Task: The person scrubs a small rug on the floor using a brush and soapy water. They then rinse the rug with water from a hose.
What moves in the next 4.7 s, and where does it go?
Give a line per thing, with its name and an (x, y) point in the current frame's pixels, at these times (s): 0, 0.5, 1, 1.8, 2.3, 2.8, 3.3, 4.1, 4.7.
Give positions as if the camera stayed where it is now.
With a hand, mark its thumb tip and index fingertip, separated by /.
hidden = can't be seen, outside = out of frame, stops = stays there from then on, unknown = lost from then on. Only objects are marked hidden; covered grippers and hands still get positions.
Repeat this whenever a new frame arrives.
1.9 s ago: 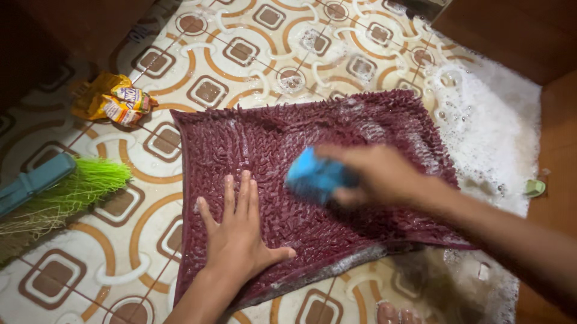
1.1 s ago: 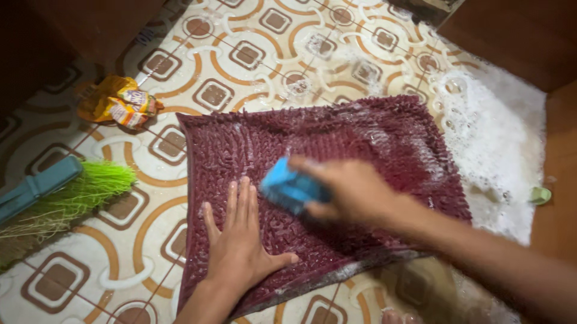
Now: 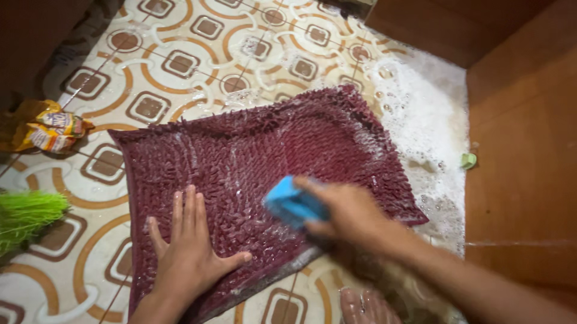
blue scrub brush: (294, 203) (323, 186) (362, 120) (359, 145) (314, 206) (353, 213) (292, 245) (367, 184) (311, 175)
left hand: (250, 258)/(196, 189) (250, 259)/(197, 190) (250, 261)/(196, 192) (250, 260)/(196, 192) (251, 273)/(210, 201) (250, 288)/(208, 207) (249, 291)/(209, 209) (243, 287)/(208, 214) (239, 245)/(223, 214)
right hand: (312, 219)/(298, 180) (339, 202)/(324, 169) (361, 137)/(361, 101) (361, 168)/(357, 127) (334, 225)/(318, 192) (362, 231)/(345, 199) (312, 265)/(286, 227) (364, 180)/(369, 167) (347, 185)/(346, 172)

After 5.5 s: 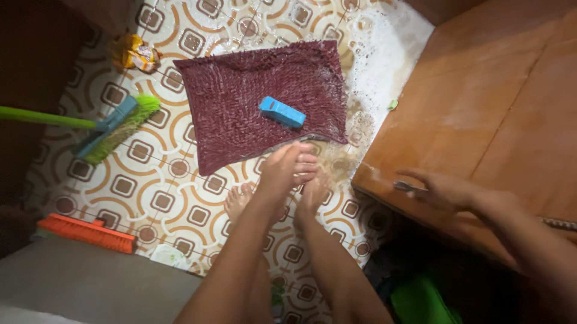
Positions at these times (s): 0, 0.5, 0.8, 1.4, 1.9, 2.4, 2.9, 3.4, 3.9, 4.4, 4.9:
metal hose with spray nozzle: (408, 188) (365, 193) (381, 189) (403, 193) (400, 207) (381, 212) (344, 206) (314, 202) (278, 194) (285, 184) (290, 181)
left hand: (298, 148)/(309, 151) (322, 159)/(339, 164) (333, 157)/(351, 169) (382, 177)/(409, 182) (387, 188)/(400, 193) (368, 196)/(381, 201) (330, 191)/(342, 191) (303, 191)/(318, 188) (267, 192)/(286, 189) (275, 184)/(293, 185) (282, 184)/(297, 185)
right hand: (409, 195)/(398, 171) (378, 206)/(363, 198) (399, 212)/(380, 198) (411, 206)/(413, 210) (409, 214)/(411, 220) (389, 217)/(389, 225) (351, 209)/(349, 217) (315, 207)/(310, 201) (282, 200)/(267, 187) (284, 188)/(274, 181) (293, 183)/(284, 178)

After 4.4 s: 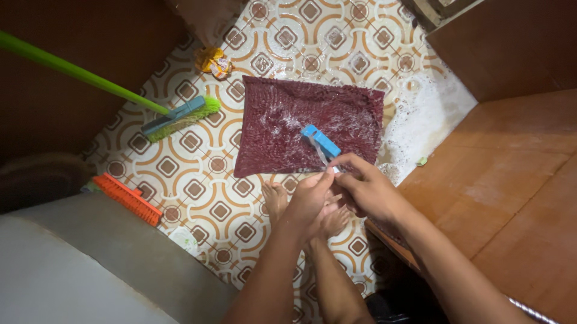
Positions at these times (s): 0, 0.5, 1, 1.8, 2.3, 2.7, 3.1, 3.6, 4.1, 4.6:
metal hose with spray nozzle: (337, 172) (342, 172) (344, 170) (347, 162) (339, 155) (329, 154) (324, 155) (319, 170) (318, 175) (312, 190)
left hand: (329, 170)/(341, 175) (334, 172)/(344, 176) (332, 172)/(339, 175) (330, 166)/(340, 168) (325, 161)/(337, 161) (319, 159)/(329, 157) (314, 160)/(325, 158) (312, 171)/(322, 175) (311, 175)/(321, 177) (305, 182)/(317, 184)
right hand: (338, 175)/(331, 167) (344, 174)/(338, 168) (345, 171)/(340, 166) (348, 165)/(342, 160) (341, 159)/(335, 152) (330, 158)/(325, 154) (325, 159)/(319, 154) (320, 173)/(314, 168) (319, 177)/(313, 175) (313, 188)/(306, 189)

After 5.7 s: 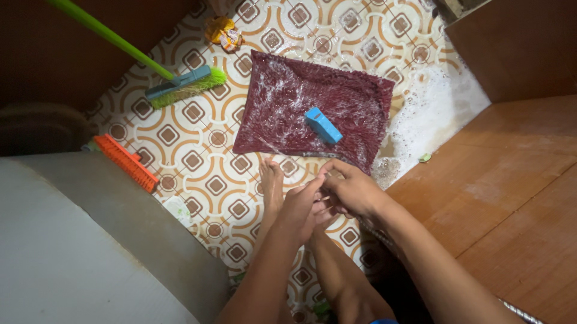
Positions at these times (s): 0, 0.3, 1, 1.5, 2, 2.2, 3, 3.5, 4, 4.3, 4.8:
metal hose with spray nozzle: (325, 180) (326, 179) (331, 177) (338, 180) (373, 178) (367, 179) (362, 174) (357, 162) (357, 157) (358, 156) (349, 154)
left hand: (320, 175)/(328, 176) (320, 175)/(328, 179) (318, 174)/(328, 178) (333, 151)/(339, 153) (329, 159)/(339, 170) (330, 166)/(341, 177) (335, 163)/(358, 182) (330, 156)/(354, 175) (328, 155)/(348, 173) (327, 156)/(346, 174) (324, 157)/(344, 174)
right hand: (324, 178)/(321, 180) (323, 177)/(320, 180) (330, 175)/(326, 176) (337, 180)/(334, 174) (375, 173)/(373, 170) (370, 174)/(368, 172) (365, 170)/(362, 168) (360, 157)/(356, 155) (361, 152)/(356, 151) (360, 151)/(357, 150) (354, 151)/(350, 150)

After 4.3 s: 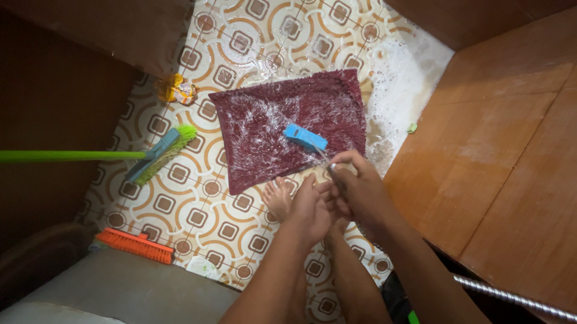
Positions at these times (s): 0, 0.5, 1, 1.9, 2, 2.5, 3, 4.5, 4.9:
metal hose with spray nozzle: (334, 174) (325, 176) (317, 179) (340, 172) (334, 175) (338, 175) (364, 172) (362, 186) (359, 188)
left hand: (312, 174)/(337, 184) (310, 177)/(335, 184) (308, 178)/(334, 184) (332, 184)/(335, 189) (331, 185)/(334, 191) (333, 181)/(334, 191) (347, 179)/(356, 187) (356, 190)/(354, 203) (356, 190)/(353, 203)
right hand: (334, 168)/(330, 168) (327, 172)/(323, 172) (319, 176)/(313, 177) (342, 164)/(338, 161) (336, 166)/(332, 164) (342, 168)/(336, 163) (368, 163)/(366, 159) (365, 180)/(362, 176) (363, 182)/(361, 178)

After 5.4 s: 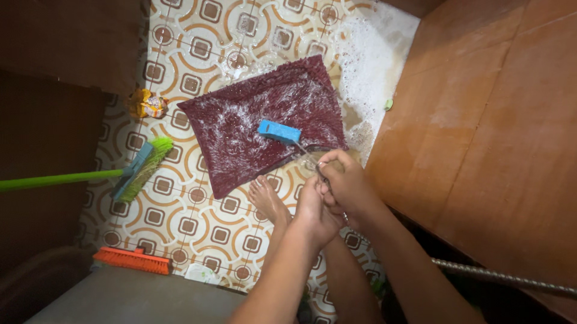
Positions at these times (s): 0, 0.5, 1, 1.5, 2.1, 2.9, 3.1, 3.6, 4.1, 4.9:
metal hose with spray nozzle: (323, 174) (324, 177) (316, 193) (321, 192) (361, 189) (363, 188) (365, 186) (367, 179) (364, 184) (363, 186)
left hand: (322, 172)/(328, 186) (320, 176)/(326, 188) (314, 186)/(331, 192) (315, 182)/(334, 192) (345, 182)/(352, 189) (349, 184)/(357, 194) (349, 181)/(360, 193) (349, 176)/(363, 188) (346, 178)/(363, 188) (345, 176)/(358, 191)
right hand: (323, 167)/(320, 165) (326, 173)/(325, 168) (317, 186)/(315, 186) (322, 180)/(324, 184) (365, 178)/(365, 178) (367, 178)/(365, 175) (369, 176)/(367, 172) (370, 169)/(369, 167) (369, 178)/(368, 172) (367, 176)/(365, 172)

